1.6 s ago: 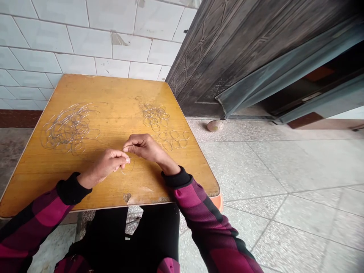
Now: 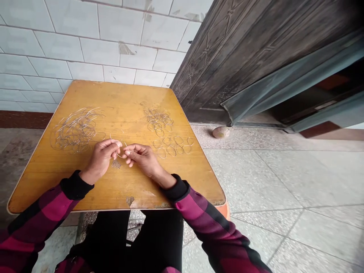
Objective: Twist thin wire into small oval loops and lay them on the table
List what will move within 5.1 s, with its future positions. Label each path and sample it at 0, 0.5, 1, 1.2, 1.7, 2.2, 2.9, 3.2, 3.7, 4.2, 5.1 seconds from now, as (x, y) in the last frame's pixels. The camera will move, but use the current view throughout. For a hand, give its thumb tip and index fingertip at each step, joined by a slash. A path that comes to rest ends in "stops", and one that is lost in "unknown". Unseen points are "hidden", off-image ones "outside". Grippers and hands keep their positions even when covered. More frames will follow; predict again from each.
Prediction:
left hand: (120, 143)/(119, 150) (124, 147)/(123, 155) (125, 147)/(125, 152) (125, 148)/(125, 151) (123, 146)/(123, 150) (124, 145)/(123, 147) (116, 145)/(120, 128) (115, 146)/(121, 138) (117, 147)/(118, 140) (118, 147)/(119, 140) (113, 140)/(116, 129)
right hand: (125, 152)/(124, 151) (130, 151)/(122, 151) (132, 151)/(124, 149) (130, 151)/(123, 150) (127, 148)/(127, 149) (128, 147)/(128, 151) (130, 146)/(132, 151) (128, 148)/(130, 153) (128, 148)/(130, 152) (128, 147)/(130, 150) (132, 143)/(132, 146)

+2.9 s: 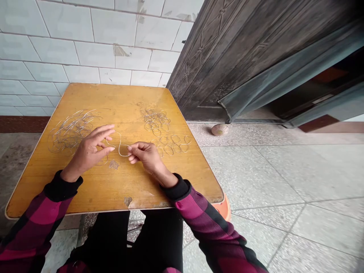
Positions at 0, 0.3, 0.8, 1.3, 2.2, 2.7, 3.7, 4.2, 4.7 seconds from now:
thin silver wire piece: (119, 148) (118, 148) (117, 149) (119, 148) (120, 144) (160, 144) (179, 131) (177, 125) (177, 125)
thin silver wire piece: hidden hidden hidden hidden hidden hidden hidden (101, 158) (95, 154)
left hand: (113, 146)/(116, 130) (112, 148)/(118, 139) (114, 148)/(115, 142) (115, 148)/(116, 142) (110, 142)/(112, 131) (113, 146)/(116, 134) (114, 148)/(117, 139) (102, 142)/(104, 136) (96, 164)/(95, 164)
right hand: (127, 147)/(129, 152) (125, 149)/(127, 154) (124, 149)/(127, 152) (125, 148)/(127, 151) (128, 144)/(129, 147) (167, 134)/(168, 133) (181, 126)/(183, 126) (180, 134)/(176, 134) (147, 155)/(143, 158)

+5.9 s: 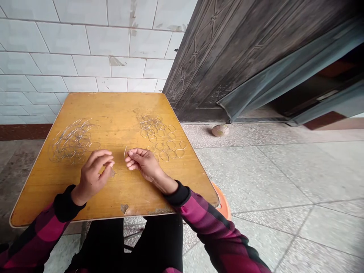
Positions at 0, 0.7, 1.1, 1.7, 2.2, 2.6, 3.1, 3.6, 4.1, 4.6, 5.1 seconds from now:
thin silver wire piece: (125, 151) (123, 160) (122, 162) (120, 163) (119, 161) (121, 161) (130, 166) (121, 167) stops
left hand: (111, 164)/(114, 160) (118, 159)/(117, 160) (120, 161)/(119, 164) (118, 161)/(119, 166) (117, 161)/(117, 165) (119, 161)/(119, 165) (124, 168)/(125, 163) (119, 163)/(120, 163) (116, 160)/(116, 159) (115, 158)/(115, 161) (117, 163)/(118, 169)
right hand: (129, 153)/(127, 155) (127, 155)/(124, 156) (124, 160)/(123, 163) (122, 163)/(121, 166) (123, 163)/(121, 159) (125, 164)/(121, 162) (125, 164)/(118, 158) (123, 171)/(114, 164) (122, 170)/(113, 166) (122, 179)/(118, 177) (131, 165)/(126, 176)

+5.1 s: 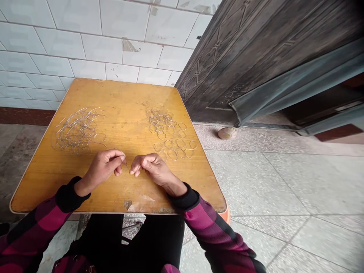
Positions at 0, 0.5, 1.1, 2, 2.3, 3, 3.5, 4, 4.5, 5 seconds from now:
thin silver wire piece: (127, 162) (128, 164) (125, 158) (126, 160) (125, 158) (123, 158) (125, 158) (131, 154) (129, 158) (129, 164)
left hand: (124, 158)/(124, 164) (124, 165)/(125, 172) (121, 161)/(120, 169) (123, 161)/(124, 168) (121, 159)/(120, 168) (120, 158)/(120, 166) (121, 156)/(122, 161) (122, 161)/(124, 153) (125, 164)/(126, 167) (128, 167)/(123, 175)
right hand: (141, 161)/(134, 172) (128, 161)/(138, 175) (139, 165)/(126, 155) (136, 166)/(128, 161) (131, 163)/(128, 163) (130, 164)/(125, 159) (131, 158)/(128, 155) (140, 150)/(139, 150) (134, 156)/(130, 155) (138, 158)/(128, 163)

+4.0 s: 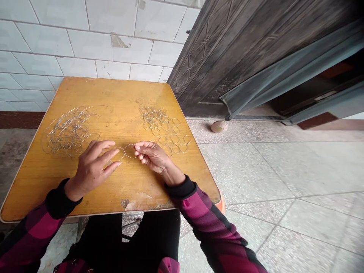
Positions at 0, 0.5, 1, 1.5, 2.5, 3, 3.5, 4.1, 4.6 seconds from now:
thin silver wire piece: (125, 152) (123, 156) (124, 162) (122, 167) (122, 169) (122, 169) (120, 159) (119, 153) (117, 152)
left hand: (117, 160)/(119, 152) (121, 163)/(122, 166) (124, 166)/(118, 175) (125, 167)/(120, 176) (124, 167)/(121, 175) (124, 166)/(121, 175) (119, 156)/(119, 162) (118, 152)/(120, 159) (115, 151)/(117, 156)
right hand: (135, 148)/(134, 148) (129, 155)/(125, 154) (133, 156)/(124, 161) (133, 158)/(123, 162) (136, 157)/(124, 154) (133, 156)/(122, 153) (128, 150)/(122, 150) (121, 157)/(122, 163) (116, 167)/(119, 161)

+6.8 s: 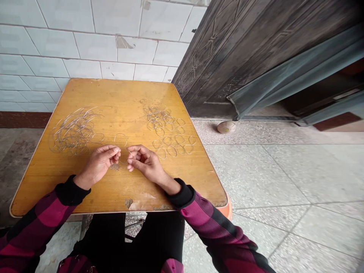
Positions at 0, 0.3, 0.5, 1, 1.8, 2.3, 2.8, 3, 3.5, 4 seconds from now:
thin silver wire piece: (122, 149) (122, 150) (123, 150) (124, 150) (125, 150) (123, 151) (123, 151) (123, 151) (130, 147) (145, 146)
right hand: (128, 161)/(128, 150) (131, 156)/(127, 150) (130, 154)/(131, 154) (129, 153)/(130, 154) (130, 154)/(135, 151) (128, 156)/(128, 153) (128, 156)/(127, 154) (128, 156)/(127, 154) (135, 151)/(135, 149) (147, 146)/(149, 145)

